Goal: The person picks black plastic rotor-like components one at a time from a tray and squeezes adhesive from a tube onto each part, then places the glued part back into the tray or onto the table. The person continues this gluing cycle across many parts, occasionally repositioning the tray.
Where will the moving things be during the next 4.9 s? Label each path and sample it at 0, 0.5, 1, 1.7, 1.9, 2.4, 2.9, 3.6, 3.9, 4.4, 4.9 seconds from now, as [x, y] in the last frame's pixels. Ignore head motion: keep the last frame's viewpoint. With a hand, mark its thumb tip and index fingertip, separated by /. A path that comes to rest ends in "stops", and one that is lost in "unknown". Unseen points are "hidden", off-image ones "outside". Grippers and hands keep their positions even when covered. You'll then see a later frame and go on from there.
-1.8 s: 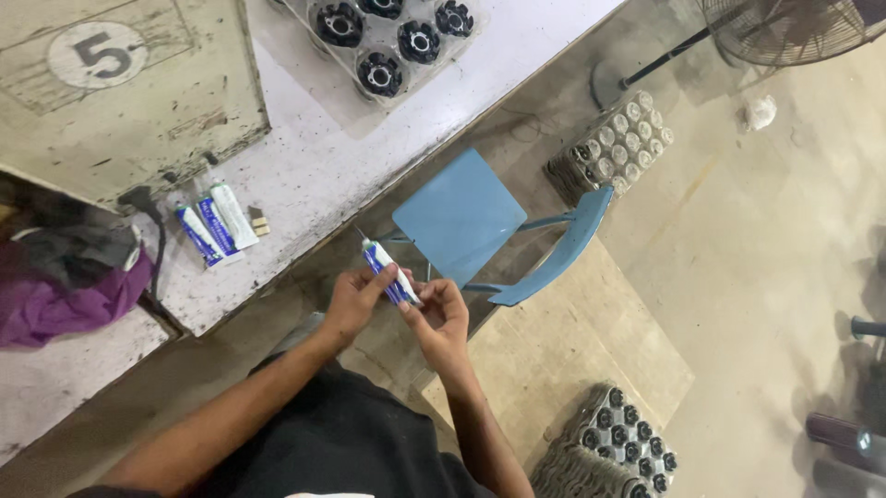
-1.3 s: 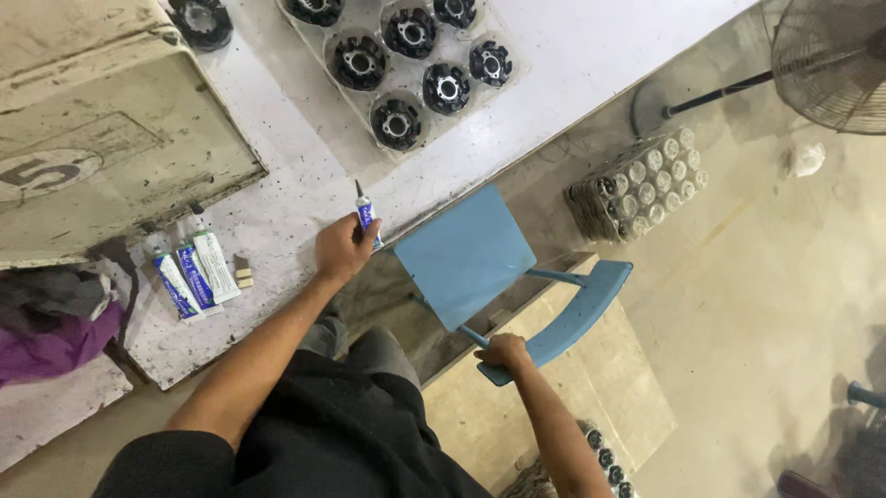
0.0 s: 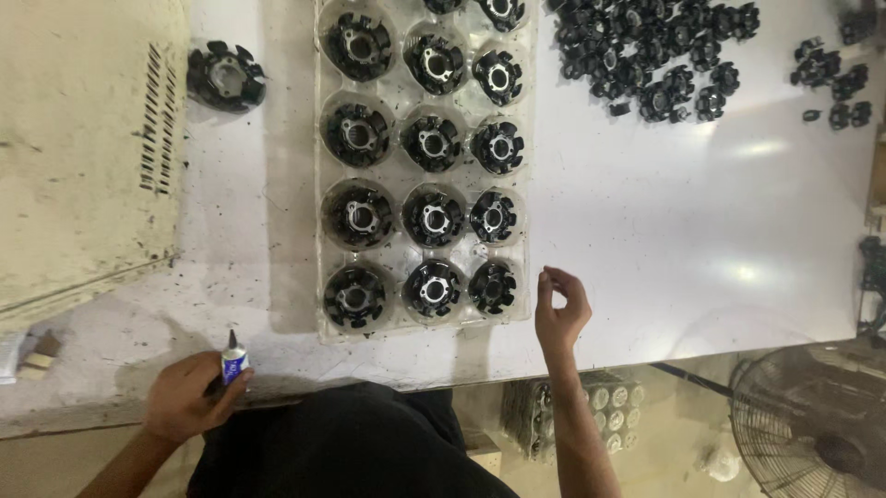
blue and white adhesive tube: [234, 364] [186, 353] [170, 330] [367, 447] [416, 419] [405, 401] [406, 392] [413, 368] [448, 352] [444, 349] [424, 350]
clear plastic tray of black rotors: [425, 152] [422, 173] [409, 133] [421, 249] stops
black rotor with metal hub: [356, 296] [356, 296] [356, 296] [356, 296] [356, 296] [356, 296] [356, 296] [356, 296] [356, 296] [349, 308] [320, 371]
left hand: [247, 375]/[227, 374] [206, 353]/[200, 343] [191, 329]/[184, 322] [379, 461]/[381, 451] [417, 467]/[424, 460] [407, 440]/[422, 406] [416, 427]/[413, 392] [403, 404]/[421, 380] [338, 300]/[331, 284] [368, 316]/[337, 288] [285, 382]/[307, 309]
right hand: [545, 276]/[548, 270] [528, 250]/[515, 244] [517, 237]/[504, 227] [439, 398]/[416, 376] [425, 392]/[390, 375] [420, 407]/[403, 379] [410, 397]/[420, 378] [428, 385]/[438, 370] [451, 368]/[473, 372] [451, 366]/[472, 370] [428, 364]/[457, 372]

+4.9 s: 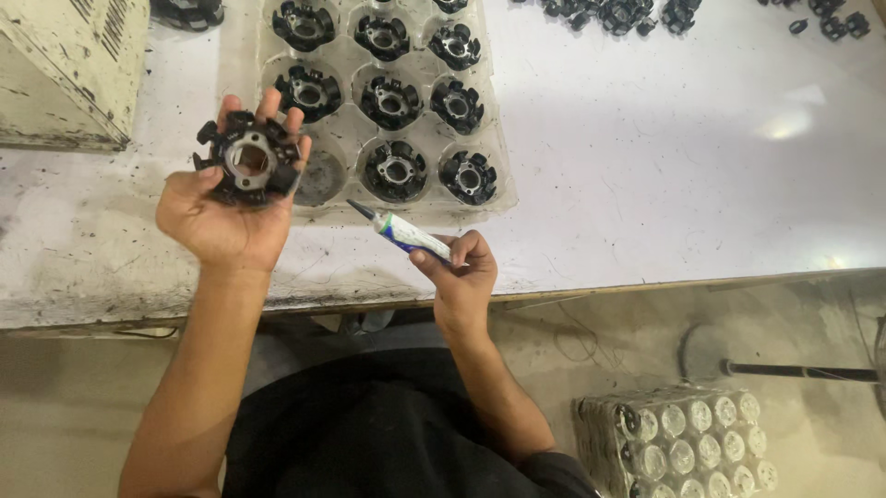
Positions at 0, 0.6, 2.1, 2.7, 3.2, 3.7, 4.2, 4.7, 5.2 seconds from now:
blue and white adhesive tube: [410, 237] [401, 249] [402, 255] [405, 250] [408, 255] [404, 252] [436, 245] [431, 255] [454, 239]
black rotor with metal hub: [251, 158] [289, 190] [259, 217] [260, 219] [257, 230] [260, 229] [312, 177] [293, 167] [293, 167]
black rotor with metal hub: [309, 93] [309, 93] [309, 93] [309, 93] [309, 93] [309, 93] [309, 93] [312, 89] [338, 121]
left hand: [214, 173]/[238, 106] [260, 177]/[306, 138] [303, 187]/[334, 160] [247, 183]/[297, 161] [255, 188]/[306, 171] [255, 186]/[302, 168] [324, 136]/[325, 135] [333, 101]/[307, 99] [316, 119]/[333, 127]
right hand: [418, 254]/[455, 262] [415, 265]/[453, 290] [436, 273]/[455, 306] [430, 259]/[455, 300] [434, 261]/[458, 305] [425, 263]/[459, 298] [448, 262]/[484, 289] [444, 273]/[478, 301] [468, 257]/[496, 273]

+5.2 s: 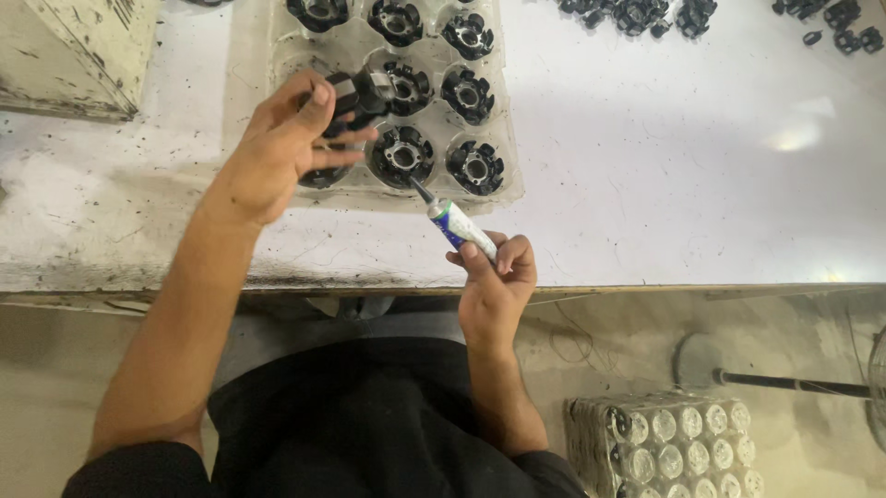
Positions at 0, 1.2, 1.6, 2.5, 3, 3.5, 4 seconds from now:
blue and white adhesive tube: [458, 228] [392, 263] [399, 252] [400, 254] [402, 256] [415, 249] [410, 260]
black rotor with metal hub: [349, 100] [305, 176] [310, 183] [309, 188] [303, 190] [279, 189] [302, 211]
left hand: [326, 97]/[342, 108] [259, 151]/[323, 139] [280, 163]/[333, 160] [298, 174]/[341, 167] [297, 167]/[339, 161] [238, 168]/[288, 146] [279, 184]/[316, 169]
right hand: [471, 247]/[498, 265] [412, 274]/[444, 303] [412, 267]/[447, 294] [431, 268]/[454, 305] [433, 268]/[455, 307] [430, 259]/[460, 296] [433, 262]/[460, 306]

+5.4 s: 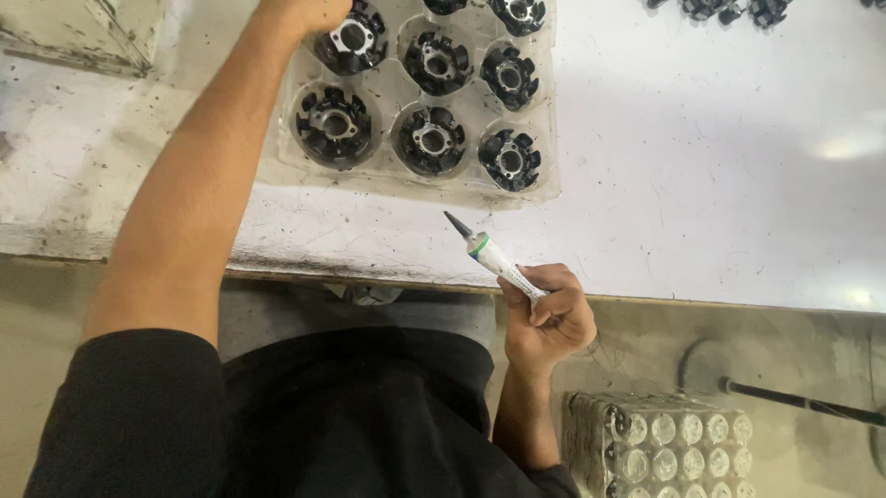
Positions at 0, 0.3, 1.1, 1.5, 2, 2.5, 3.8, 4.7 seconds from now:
blue and white adhesive tube: [497, 260] [510, 260] [472, 265] [520, 232] [476, 238] [440, 257] [445, 257] [450, 257]
black rotor with metal hub: [438, 64] [438, 64] [440, 64] [438, 106] [359, 153] [356, 172] [331, 174] [350, 188]
right hand: [504, 277]/[537, 313] [515, 277]/[543, 311] [482, 279]/[517, 313] [520, 255]/[552, 272] [484, 261]/[522, 279] [455, 271]/[485, 307] [479, 273]/[492, 314] [476, 266]/[494, 319]

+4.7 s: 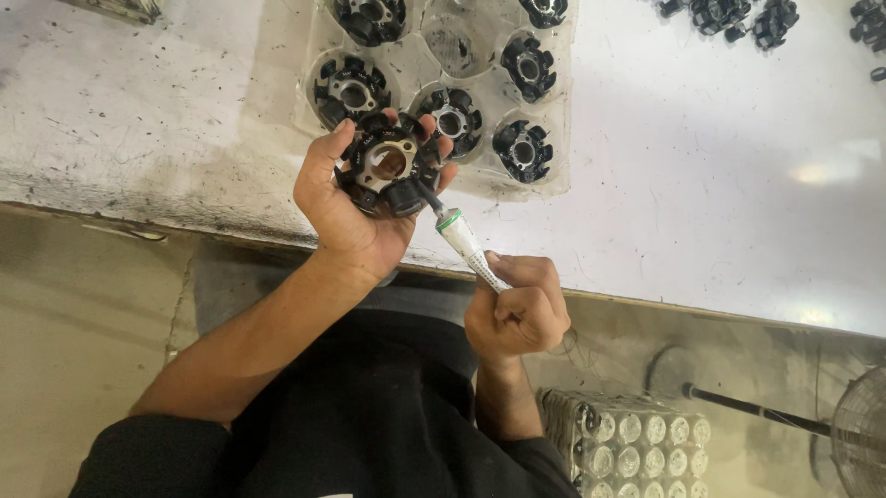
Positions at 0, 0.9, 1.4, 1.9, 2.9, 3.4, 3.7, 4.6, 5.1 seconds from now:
blue and white adhesive tube: [465, 243] [486, 246] [494, 244] [546, 246] [483, 165] [458, 159] [482, 173] [466, 211] [474, 217]
black rotor with metal hub: [388, 163] [442, 74] [461, 43] stops
black rotor with metal hub: [448, 123] [448, 123] [454, 128] [474, 155] [466, 139] [439, 124] [405, 79] [438, 97] [439, 108]
right hand: [490, 255]/[505, 308] [491, 262]/[519, 300] [500, 267]/[527, 302] [542, 268]/[561, 299] [486, 192]/[508, 216] [466, 189]/[490, 215] [483, 209]/[514, 229] [484, 228]/[506, 271] [495, 238]/[516, 286]

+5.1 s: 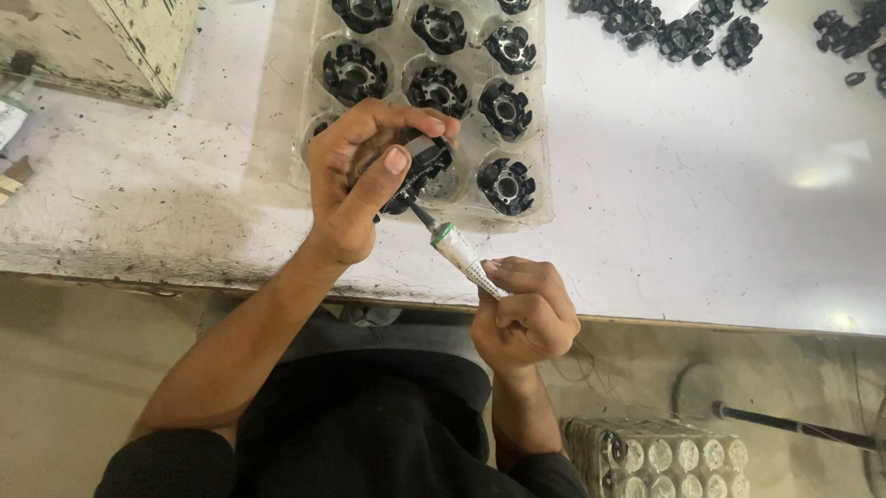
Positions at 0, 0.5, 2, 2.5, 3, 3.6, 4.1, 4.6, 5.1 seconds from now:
blue and white adhesive tube: [461, 255] [468, 258] [539, 272] [529, 279] [553, 280] [559, 283] [565, 258] [556, 226] [522, 226]
black rotor with metal hub: [408, 169] [394, 168] [418, 134] [443, 172] stops
black rotor with metal hub: [507, 185] [507, 185] [507, 185] [507, 185] [507, 185] [503, 190] [523, 244] [510, 273] [472, 236]
left hand: [398, 154]/[425, 136] [351, 132]/[401, 111] [400, 84]/[425, 92] [411, 135]/[428, 125] [452, 140]/[461, 137] [532, 225]/[488, 183] [521, 264]/[519, 228] [501, 304]/[522, 272] [445, 236]/[451, 186]
right hand: [483, 272]/[505, 317] [480, 272]/[508, 317] [539, 287]/[566, 329] [533, 296]/[559, 339] [556, 297]/[572, 333] [561, 304]/[576, 340] [570, 281]/[581, 308] [560, 252]/[563, 278] [524, 250]/[531, 276]

